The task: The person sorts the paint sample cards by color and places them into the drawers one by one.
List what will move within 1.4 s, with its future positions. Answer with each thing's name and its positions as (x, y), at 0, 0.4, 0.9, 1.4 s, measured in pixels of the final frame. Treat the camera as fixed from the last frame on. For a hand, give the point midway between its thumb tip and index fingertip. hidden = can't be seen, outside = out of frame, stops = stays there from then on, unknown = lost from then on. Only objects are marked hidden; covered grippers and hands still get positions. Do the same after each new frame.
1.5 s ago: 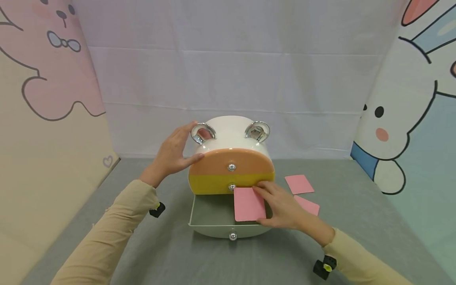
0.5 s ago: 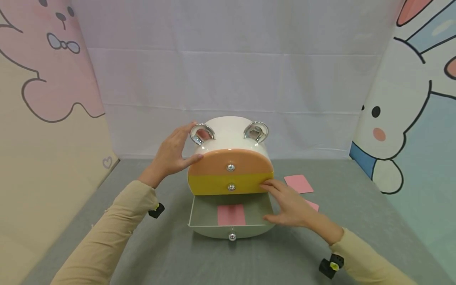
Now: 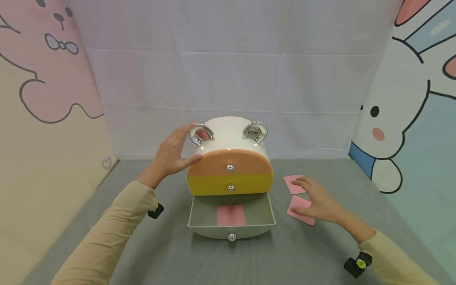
right hand: (290, 197) (309, 208) (308, 214) (310, 212)

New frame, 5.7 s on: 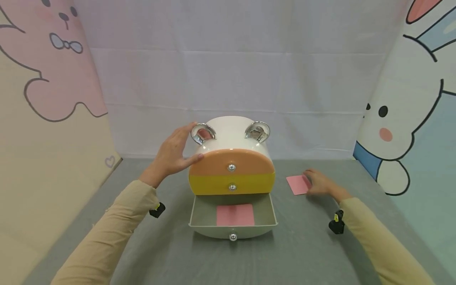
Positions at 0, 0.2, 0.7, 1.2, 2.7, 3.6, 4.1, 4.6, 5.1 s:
pink paint sample card: (299, 184) (298, 184) (298, 185) (303, 186) (285, 193) (258, 208) (239, 217) stops
right hand: (304, 183) (303, 184) (303, 185) (306, 188) (291, 195) (261, 206) (256, 209) (258, 211) (244, 245)

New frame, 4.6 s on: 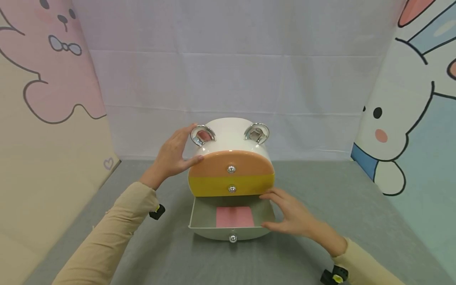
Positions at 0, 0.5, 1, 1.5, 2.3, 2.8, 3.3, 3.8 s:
pink paint sample card: (239, 218) (239, 218) (239, 218) (239, 218) (237, 202) hidden hidden hidden
pale green drawer with silver knob: (233, 222) (233, 222) (233, 222) (232, 220) (232, 210) (232, 205) stops
right hand: (258, 211) (245, 246) (237, 241) (233, 237) (233, 218) (233, 211) stops

